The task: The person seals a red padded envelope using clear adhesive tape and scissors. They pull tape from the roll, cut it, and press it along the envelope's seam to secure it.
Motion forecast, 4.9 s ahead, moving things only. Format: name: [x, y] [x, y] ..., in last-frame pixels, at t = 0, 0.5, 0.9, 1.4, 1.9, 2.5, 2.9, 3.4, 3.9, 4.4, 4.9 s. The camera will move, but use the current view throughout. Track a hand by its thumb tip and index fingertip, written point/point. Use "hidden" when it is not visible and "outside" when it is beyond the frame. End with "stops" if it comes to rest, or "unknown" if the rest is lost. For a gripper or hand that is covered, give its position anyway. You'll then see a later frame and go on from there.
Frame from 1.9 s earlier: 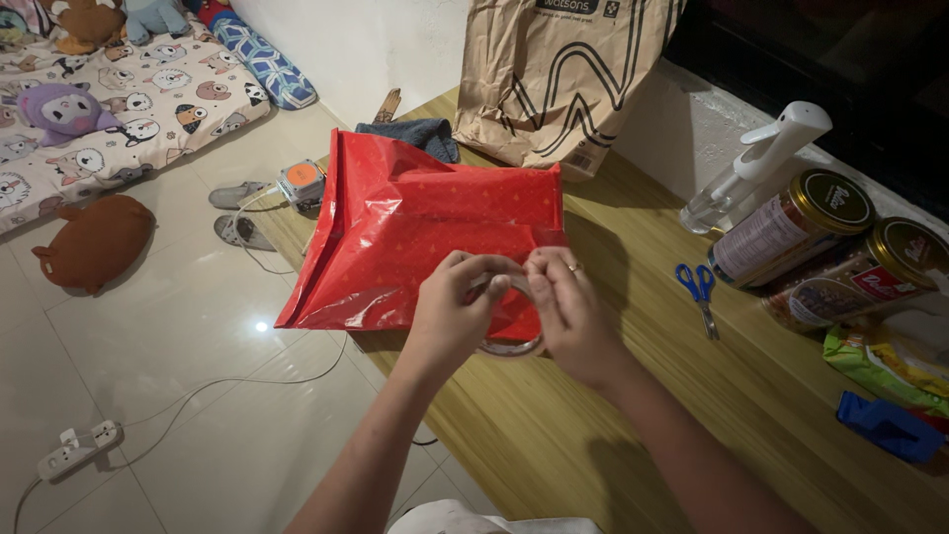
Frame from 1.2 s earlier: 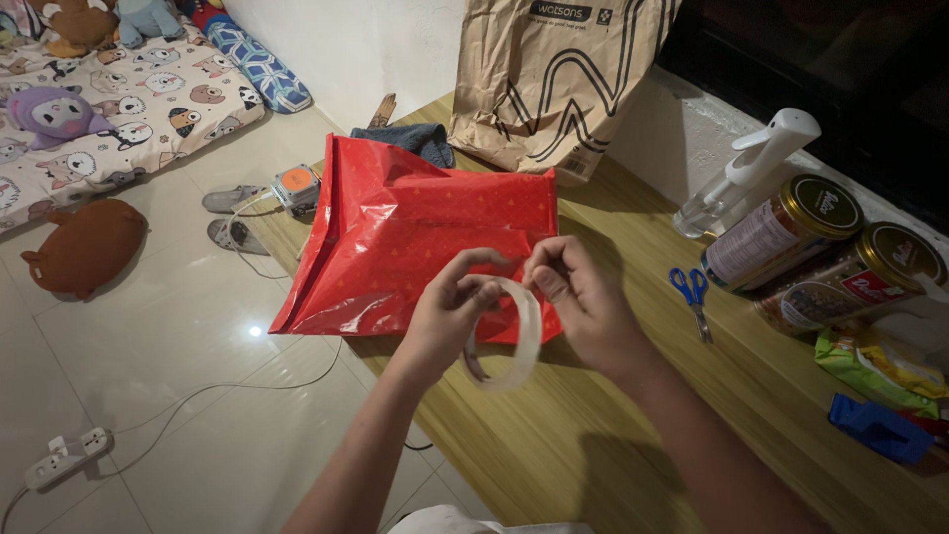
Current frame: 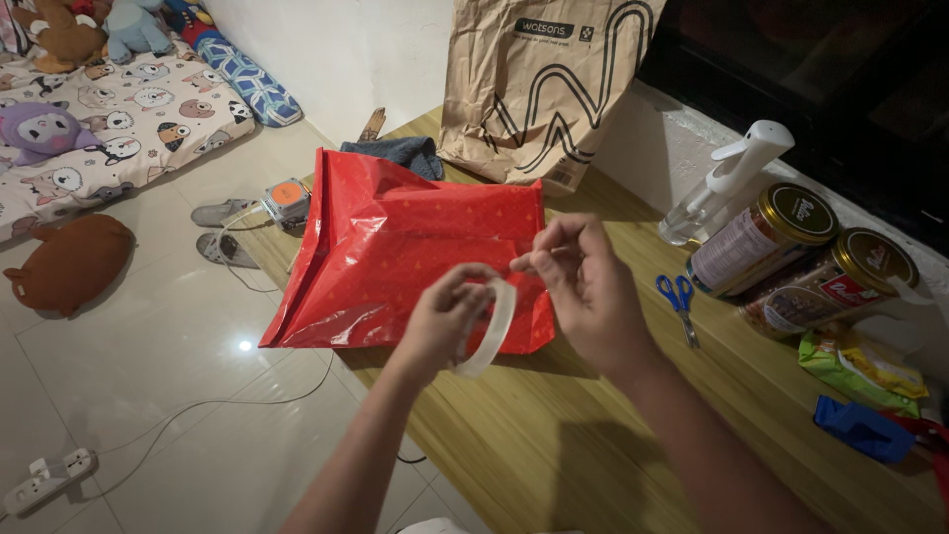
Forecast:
roll of clear tape: [486, 326] [519, 306] [545, 319] [550, 295] [544, 297] [524, 309] [505, 311] [508, 323] [477, 378] [467, 387] [463, 390]
blue-handled scissors: [681, 306] [681, 306] [681, 306] [658, 290] [626, 304] [634, 333] [638, 311] [553, 285] [505, 361] [545, 371] [534, 352]
left hand: [483, 289]/[493, 278] [535, 283]/[538, 257] [552, 269]/[558, 264] [546, 245]/[559, 236] [547, 254]/[552, 241] [521, 269]/[526, 245] [505, 256]/[506, 240] [511, 250]/[514, 244] [487, 278]/[490, 267] [446, 286]/[481, 286] [458, 292]/[489, 291]
right hand: [536, 257]/[542, 246] [545, 253]/[555, 233] [589, 229]/[593, 210] [647, 293]/[667, 282] [613, 320]/[607, 314] [635, 348]/[651, 345] [625, 334]/[627, 319] [527, 311]/[543, 288] [489, 391]/[501, 372] [554, 397]/[547, 381] [548, 375]/[539, 358]

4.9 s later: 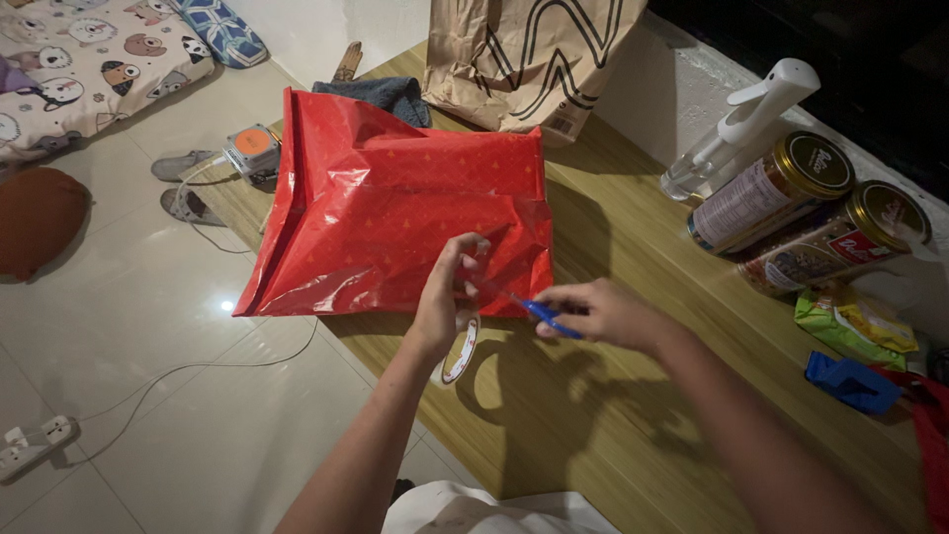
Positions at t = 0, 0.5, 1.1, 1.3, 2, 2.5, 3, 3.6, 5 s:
roll of clear tape: [458, 349] [459, 353] [460, 359] [465, 364] [480, 369] [505, 354] [543, 358] [626, 326] [662, 284]
blue-handled scissors: [534, 309] [547, 283] [551, 284] [554, 287] [620, 269] [609, 312] [634, 309] stops
left hand: [452, 245]/[484, 244] [467, 265]/[491, 250] [484, 273]/[500, 258] [488, 279]/[502, 261] [514, 292]/[515, 248] [558, 281]/[558, 248] [594, 282]/[594, 253] [671, 282]/[675, 251] [687, 238]/[694, 215]
right hand: [546, 332]/[536, 314] [572, 306]/[561, 286] [568, 310]/[559, 291] [573, 309]/[555, 297] [616, 292]/[621, 267] [628, 326]/[623, 328] [619, 279]/[628, 252] [696, 256]/[706, 247] [839, 263]/[902, 281]

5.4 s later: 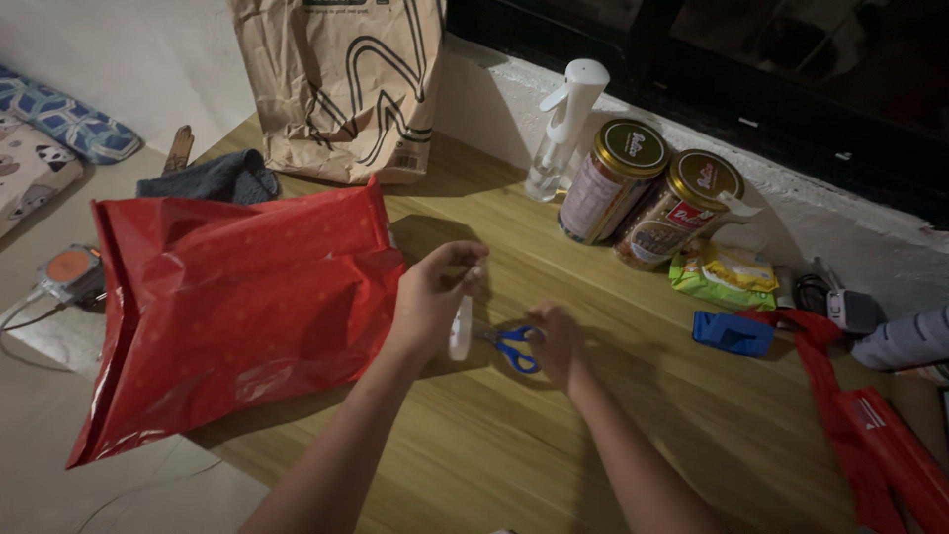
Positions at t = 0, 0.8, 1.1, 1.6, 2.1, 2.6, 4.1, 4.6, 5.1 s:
roll of clear tape: [461, 326] [400, 360] [365, 376] [334, 430] [325, 435] [343, 440] [333, 456] [392, 423] [438, 398]
blue-handled scissors: [504, 341] [492, 312] [420, 339] [379, 345] [388, 335] [400, 338] [443, 362] [525, 338] [525, 313]
left hand: [482, 272]/[481, 252] [411, 293]/[416, 285] [382, 310]/[390, 296] [321, 349]/[331, 333] [285, 365]/[278, 348] [344, 380]/[309, 289] [360, 406]/[367, 332] [397, 392]/[402, 315] [444, 365]/[435, 289]
right hand: [536, 330]/[539, 311] [500, 336]/[505, 301] [444, 309]/[447, 280] [388, 375]/[392, 325] [393, 369]/[391, 330] [403, 358]/[409, 330] [456, 387]/[437, 364] [538, 351]/[540, 360] [447, 393]/[451, 359]

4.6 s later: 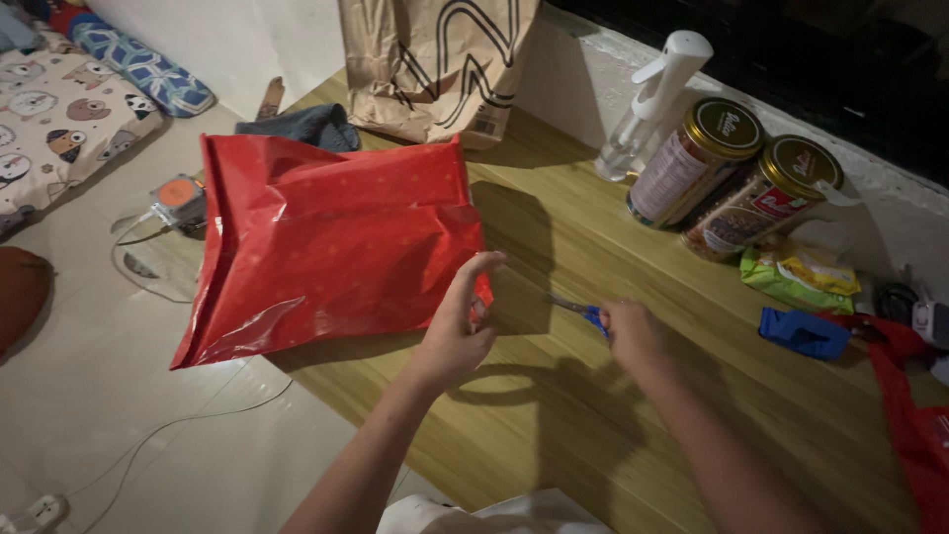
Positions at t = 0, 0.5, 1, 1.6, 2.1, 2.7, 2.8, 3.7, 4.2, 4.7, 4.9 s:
roll of clear tape: [479, 361] [518, 346] [579, 296] [579, 286] stops
blue-handled scissors: [586, 311] [589, 284] stops
cut strip of clear tape: hidden hidden [496, 201] [483, 175] [477, 185] [473, 184] [475, 185] [479, 201] [478, 199] [481, 192] [485, 179]
left hand: [489, 331]/[503, 258] [531, 313]/[526, 241] [489, 240]/[481, 189] [483, 211]/[472, 158] [470, 227]/[472, 173] [453, 209]/[462, 164] [454, 214]/[464, 166] [469, 212]/[490, 172] [468, 212]/[495, 172] [465, 210]/[480, 156] [453, 203]/[450, 143]
right hand: [604, 321]/[606, 330] [519, 347]/[523, 317] [595, 282]/[576, 266] [497, 180]/[494, 185] [488, 187]/[486, 192] [485, 212]/[485, 187] [489, 214]/[489, 186] [481, 222]/[493, 194] [481, 216]/[491, 189] [483, 210]/[498, 177] [488, 206]/[493, 171]

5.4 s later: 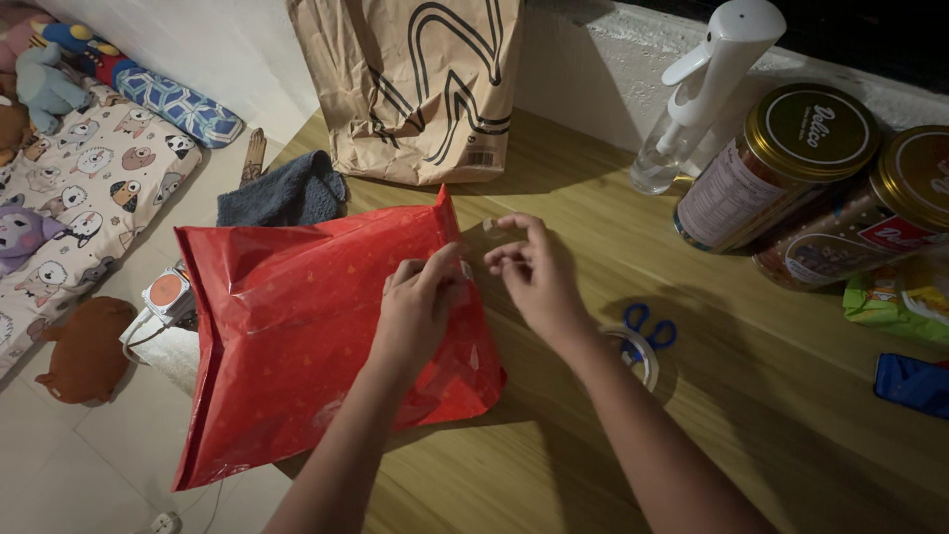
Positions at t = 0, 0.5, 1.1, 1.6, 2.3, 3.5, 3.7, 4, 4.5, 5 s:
cut strip of clear tape: [488, 227] [506, 237] [507, 232] [508, 224] [464, 241] [449, 280] [448, 274] [442, 292] stops
left hand: [455, 286]/[458, 245] [458, 291]/[469, 265] [413, 299]/[422, 256] [394, 307]/[410, 268] [417, 298]/[409, 255] [446, 292]/[431, 274] [440, 287]/[423, 274] [421, 294]/[405, 285] [431, 294]/[405, 283] [433, 293]/[408, 285]
right hand: [502, 260]/[501, 224] [476, 294]/[509, 237] [479, 286]/[518, 235] [478, 275]/[509, 225] [495, 259]/[483, 241] [448, 279]/[493, 272] [453, 272]/[486, 270] [458, 288]/[477, 280] [465, 291]/[482, 287] [465, 284]/[479, 281]

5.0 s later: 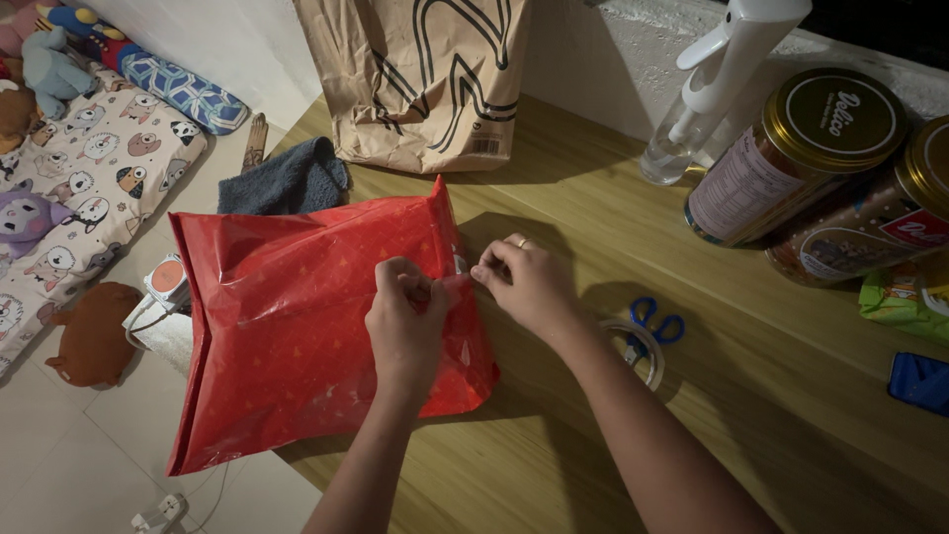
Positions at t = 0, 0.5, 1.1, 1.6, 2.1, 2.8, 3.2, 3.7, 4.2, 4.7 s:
red padded envelope: [331, 320] [331, 320] [331, 320] [331, 320] [331, 320] [326, 325] [313, 334] [313, 343] [349, 353] [385, 347]
left hand: [441, 281]/[415, 273] [441, 283]/[415, 272] [398, 284]/[404, 272] [441, 318]/[446, 276] [433, 320]/[433, 280] [354, 317]/[335, 271] [302, 334]/[285, 284] [271, 323]/[237, 275] [321, 354]/[288, 306] [283, 390]/[282, 393]
right hand: [474, 272]/[487, 270] [472, 269]/[485, 267] [481, 281]/[491, 275] [468, 303]/[473, 282] [474, 298]/[480, 283] [449, 270]/[465, 283] [368, 342]/[366, 280] [362, 330]/[369, 261] [430, 304]/[422, 234] [379, 335]/[373, 267]

